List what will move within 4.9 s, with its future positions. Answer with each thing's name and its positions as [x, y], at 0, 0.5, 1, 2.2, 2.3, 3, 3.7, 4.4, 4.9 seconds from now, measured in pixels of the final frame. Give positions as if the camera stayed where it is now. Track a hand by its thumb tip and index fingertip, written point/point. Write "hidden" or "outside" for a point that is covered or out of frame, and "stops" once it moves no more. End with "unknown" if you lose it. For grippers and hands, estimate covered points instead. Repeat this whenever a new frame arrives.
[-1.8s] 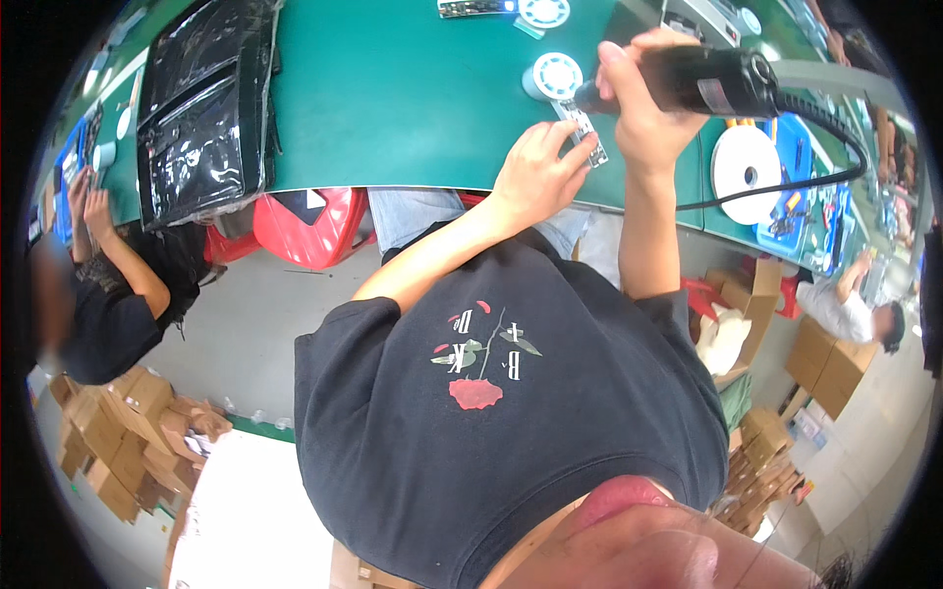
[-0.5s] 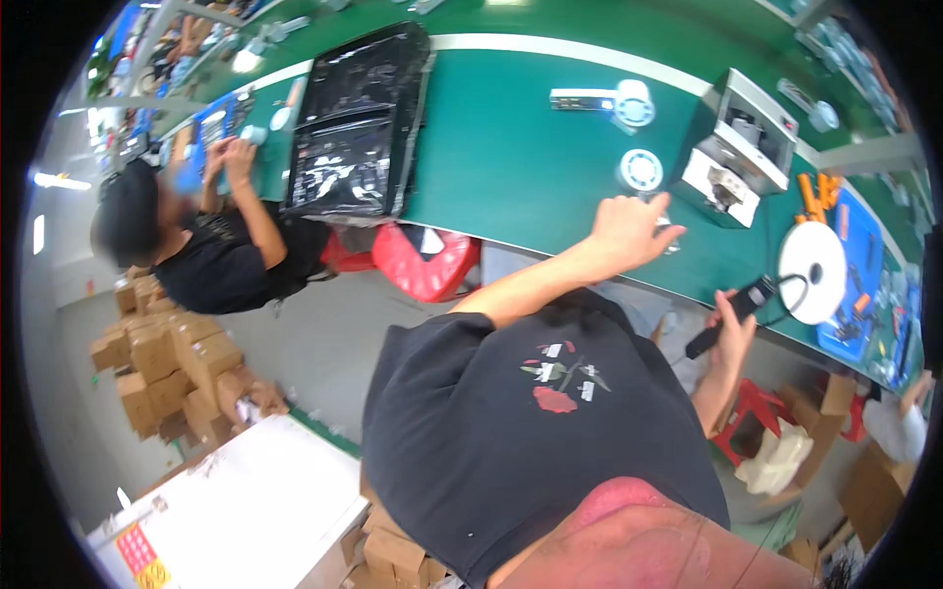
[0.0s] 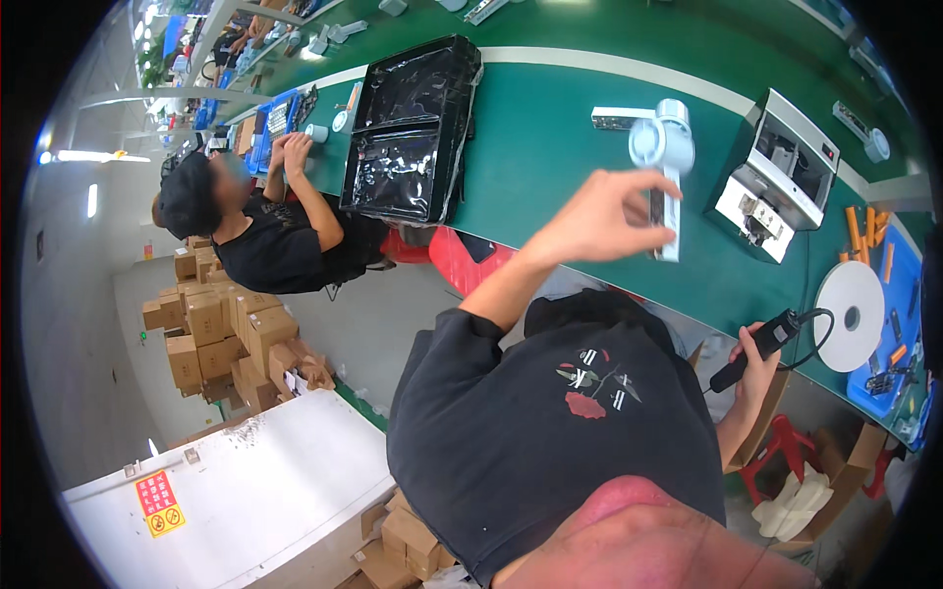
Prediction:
light blue handheld fan: [667, 177] [643, 142] [657, 209] [663, 198] [660, 199] [661, 204] stops
left hand: [663, 234]/[670, 198] [637, 184]/[635, 159] [631, 240]/[633, 218] [648, 245]/[654, 213] [647, 246]/[653, 214] [644, 251]/[650, 220] stops
right hand: [742, 328]/[749, 328] [741, 332]/[751, 329] [746, 334]/[753, 330] [761, 323]/[768, 318] [763, 322]/[769, 316] [755, 334]/[763, 326] [744, 341]/[754, 331] stops

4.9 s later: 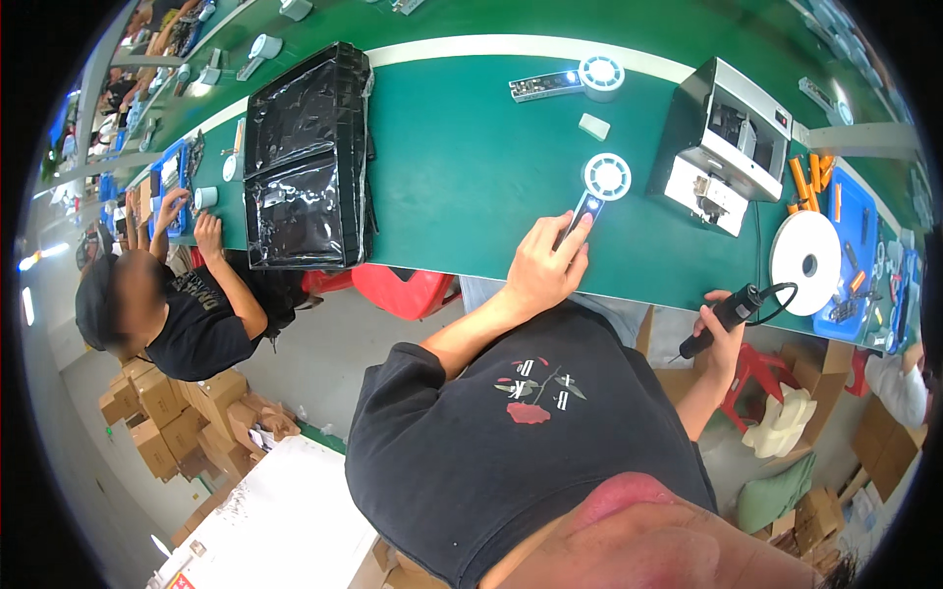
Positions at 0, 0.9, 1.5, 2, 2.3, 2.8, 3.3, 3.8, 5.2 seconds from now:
black electric screwdriver: [721, 321] [718, 282] [683, 222] [695, 214] [701, 207] [697, 213] [697, 211] [696, 212] [706, 303]
light blue handheld fan: [594, 200] [589, 210] [591, 214] [589, 212] [589, 212] [597, 212] [597, 212] [594, 216] [595, 135]
left hand: [581, 248]/[588, 217] [588, 248]/[598, 218] [590, 246]/[601, 217] [589, 246]/[601, 217] [588, 245]/[600, 217] [582, 248]/[593, 219] [586, 246]/[598, 217] [585, 248]/[598, 219] [549, 144]/[547, 113]
right hand: [701, 307]/[710, 295] [700, 264]/[717, 229] [652, 201]/[669, 182] [681, 172]/[680, 169] [695, 173]/[683, 161] [688, 176]/[677, 172] [686, 175]/[677, 168] [684, 178]/[675, 166] [705, 270]/[699, 280]

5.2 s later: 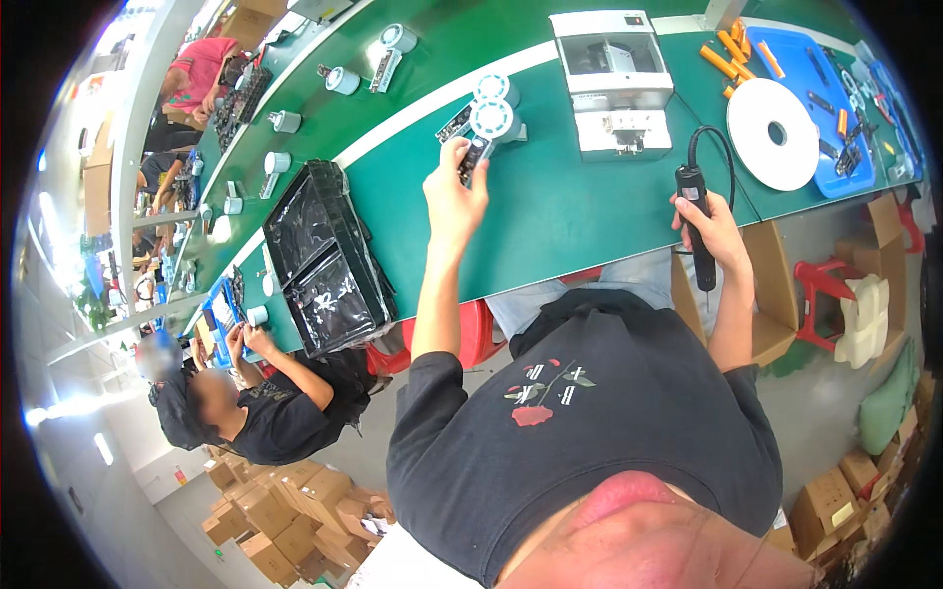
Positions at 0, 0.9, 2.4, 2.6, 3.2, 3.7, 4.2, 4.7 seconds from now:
light blue handheld fan: [483, 140] [476, 6] outside stops
light blue handheld fan: [476, 107] [476, 107] [485, 127] stops
left hand: [486, 165]/[470, 143] [477, 22]/[476, 9] [488, 136]/[485, 104] [492, 137]/[487, 104] [516, 142]/[484, 98] [510, 142]/[484, 101] [503, 143]/[483, 102] [487, 137]/[484, 106]

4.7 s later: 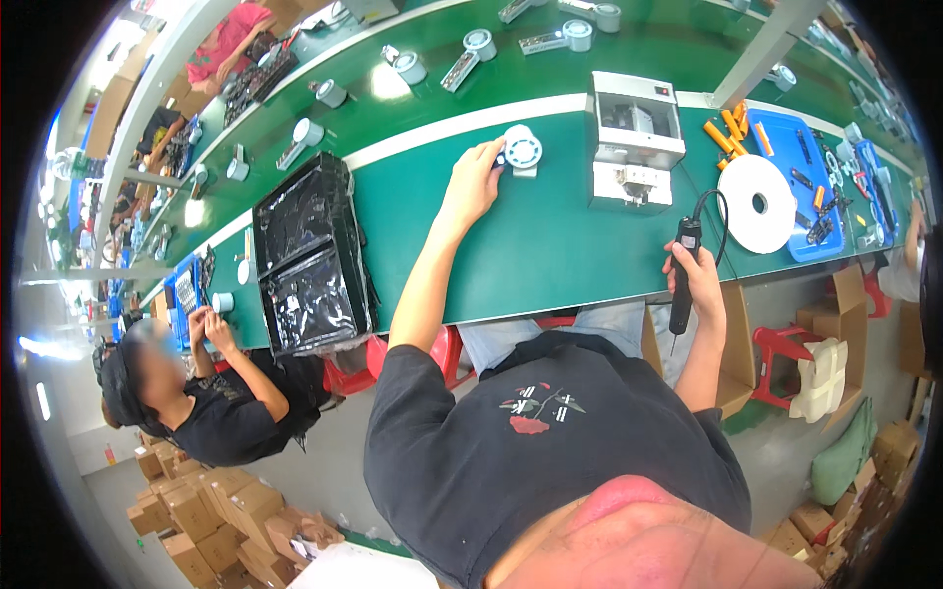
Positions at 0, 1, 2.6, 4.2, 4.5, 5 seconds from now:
light blue handheld fan: [470, 56] [476, 53] [581, 252] stops
left hand: [500, 168]/[505, 139] [482, 66]/[468, 43] [593, 320]/[595, 272] [586, 318]/[579, 282] [578, 323]/[585, 277] [568, 324]/[586, 281]

